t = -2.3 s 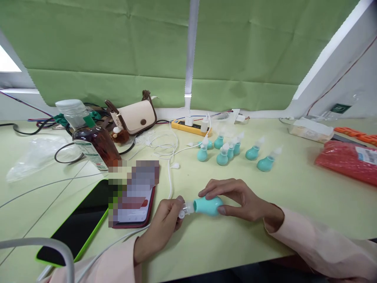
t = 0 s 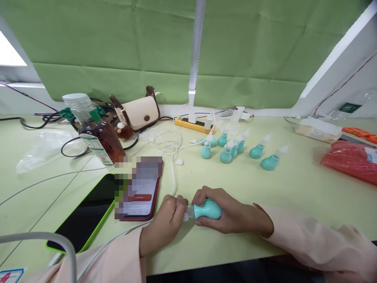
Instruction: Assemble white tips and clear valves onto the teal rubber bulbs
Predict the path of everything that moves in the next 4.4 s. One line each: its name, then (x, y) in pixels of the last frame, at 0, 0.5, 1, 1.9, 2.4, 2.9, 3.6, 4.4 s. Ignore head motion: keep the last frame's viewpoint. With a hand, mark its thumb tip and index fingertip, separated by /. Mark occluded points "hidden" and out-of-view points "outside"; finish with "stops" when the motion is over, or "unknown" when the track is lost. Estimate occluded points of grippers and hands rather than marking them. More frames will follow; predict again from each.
teal rubber bulb: (208, 210) (206, 214) (202, 203) (179, 203) (178, 206) (180, 209) (184, 217) (216, 162)
clear plastic valve: (189, 212) (186, 210) (185, 205) (193, 193) (193, 197) (196, 202) (198, 209) (225, 152)
white cone tip: (178, 162) (178, 162) (178, 162) (175, 162) (203, 185) (206, 194) (205, 206) (232, 143)
left hand: (178, 203)/(186, 212) (179, 207)/(187, 211) (182, 195)/(181, 214) (194, 202)/(190, 196) (195, 203)/(189, 205) (195, 207)/(192, 208) (201, 217)/(204, 217) (192, 201)/(196, 188)
right hand: (198, 224)/(198, 208) (194, 224)/(190, 209) (190, 213)/(190, 195) (178, 165)/(174, 162) (207, 187)/(206, 182) (213, 204)/(205, 191) (213, 216)/(207, 207) (227, 148)/(225, 150)

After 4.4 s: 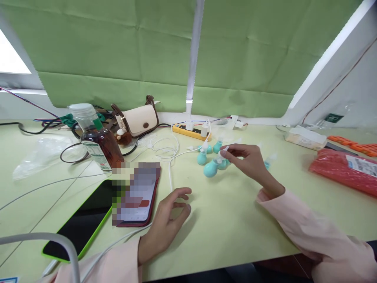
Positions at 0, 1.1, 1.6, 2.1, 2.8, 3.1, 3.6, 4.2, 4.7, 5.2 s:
teal rubber bulb: (267, 165) (267, 165) (246, 207) (226, 212) (218, 197) (214, 197) (218, 199) (216, 199) (214, 202) (216, 198)
clear plastic valve: (268, 161) (268, 161) (238, 202) (217, 209) (209, 195) (205, 194) (207, 198) (206, 193) stops
white cone tip: (274, 156) (274, 156) (234, 199) (214, 214) (199, 192) (200, 191) (203, 176) stops
left hand: (189, 206)/(192, 194) outside (228, 229)/(214, 219) (214, 201)/(207, 222) (203, 188)/(205, 192) (209, 195)/(206, 196) (205, 197)/(206, 197) (203, 194)/(205, 196) (197, 199)/(198, 203) (204, 198)/(203, 197)

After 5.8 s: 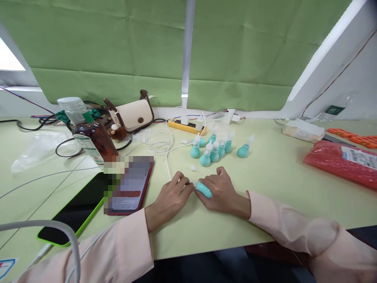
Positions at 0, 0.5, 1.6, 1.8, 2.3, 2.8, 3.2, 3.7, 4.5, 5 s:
teal rubber bulb: (204, 189) (202, 191) (206, 195) (206, 197) (206, 201) (203, 197) (202, 198) (210, 167) stops
clear plastic valve: (195, 185) (194, 186) (194, 195) (194, 196) (194, 199) (192, 192) (191, 194) (191, 183) (200, 188) (200, 191)
left hand: (190, 187)/(192, 188) (185, 186)/(187, 190) (197, 190)/(186, 203) (198, 188)/(187, 204) (199, 187)/(186, 206) (194, 181)/(190, 202) (194, 181)/(189, 203) (188, 176)/(190, 190) (192, 184)/(195, 182) (194, 189)/(197, 190)
right hand: (198, 188)/(202, 187) (197, 188)/(205, 191) (195, 207)/(202, 201) (195, 208)/(202, 201) (196, 211)/(203, 201) (194, 199)/(199, 195) (194, 202)/(198, 196) (204, 169)/(206, 166) (199, 194)/(197, 186) (197, 196)/(196, 190)

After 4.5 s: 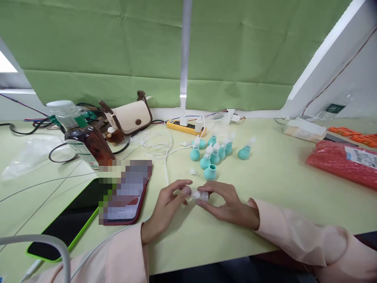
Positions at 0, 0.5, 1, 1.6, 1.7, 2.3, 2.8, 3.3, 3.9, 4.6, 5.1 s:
left hand: (192, 191)/(196, 189) (194, 196)/(198, 197) (189, 200)/(193, 200) (189, 202)/(188, 206) (190, 201)/(188, 206) (199, 201)/(194, 211) (197, 199)/(197, 202) (197, 203)/(195, 211) (199, 204)/(197, 208) (195, 195)/(198, 200) (198, 201)/(198, 203)
right hand: (199, 202)/(198, 193) (198, 203)/(196, 196) (198, 203)/(197, 200) (196, 206)/(195, 201) (196, 206)/(196, 201) (204, 198)/(201, 198) (199, 202)/(201, 188) (202, 217)/(201, 199) (202, 216)/(202, 196) (198, 203)/(200, 193) (199, 205)/(200, 193)

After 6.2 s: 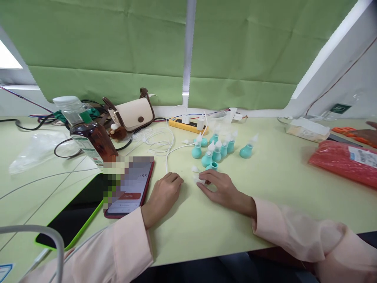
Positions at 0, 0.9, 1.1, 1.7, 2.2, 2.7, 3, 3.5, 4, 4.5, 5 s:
clear plastic valve: (200, 180) (192, 173) (184, 173) (178, 174) (178, 170) stops
teal rubber bulb with clear valve: (217, 156) (217, 156) (215, 158) (218, 156) (212, 202) (218, 190) (210, 195) (207, 200) stops
white cone tip: (219, 145) (219, 145) (218, 145) (223, 145) (189, 200) (186, 187) (184, 181) (181, 173) stops
left hand: (179, 183)/(184, 186) (197, 197)/(199, 181) (194, 194)/(191, 175) (193, 193)/(195, 181) (200, 205)/(189, 210) (189, 187)/(185, 192) (180, 185)/(187, 170) (195, 192)/(190, 204) (192, 193)/(194, 205) (190, 191)/(191, 199) (190, 190)/(193, 189)
right hand: (201, 184)/(198, 181) (208, 163)/(213, 154) (208, 160)/(215, 156) (218, 151)/(222, 148) (197, 213)/(195, 200) (204, 194)/(204, 186) (198, 191)/(196, 189) (198, 197)/(189, 191) (200, 197)/(188, 193) (197, 195)/(193, 186) (197, 191)/(192, 190)

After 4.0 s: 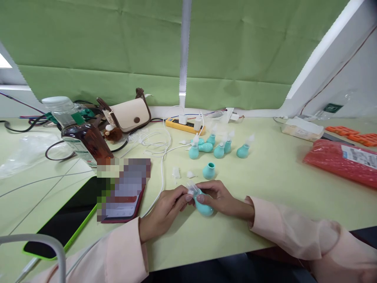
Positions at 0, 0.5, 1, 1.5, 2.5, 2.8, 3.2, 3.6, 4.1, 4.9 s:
teal rubber bulb with clear valve: (204, 204) (204, 201) (204, 202) (204, 202) (203, 199) (202, 200) (201, 202) (211, 205) (218, 205) (217, 203)
left hand: (189, 195)/(191, 207) (186, 193)/(188, 201) (187, 193)/(190, 191) (188, 192)/(190, 195) (189, 189)/(192, 192) (188, 191)/(189, 194) (185, 195)/(186, 200) (191, 198)/(194, 190) (195, 212)/(194, 211) (196, 207)/(200, 210)
right hand: (197, 199)/(185, 196) (194, 197)/(190, 187) (194, 193)/(189, 192) (194, 198)/(191, 189) (194, 194)/(191, 184) (194, 197)/(191, 187) (193, 199)/(190, 188) (197, 192)/(195, 200) (201, 199)/(203, 217) (198, 192)/(201, 216)

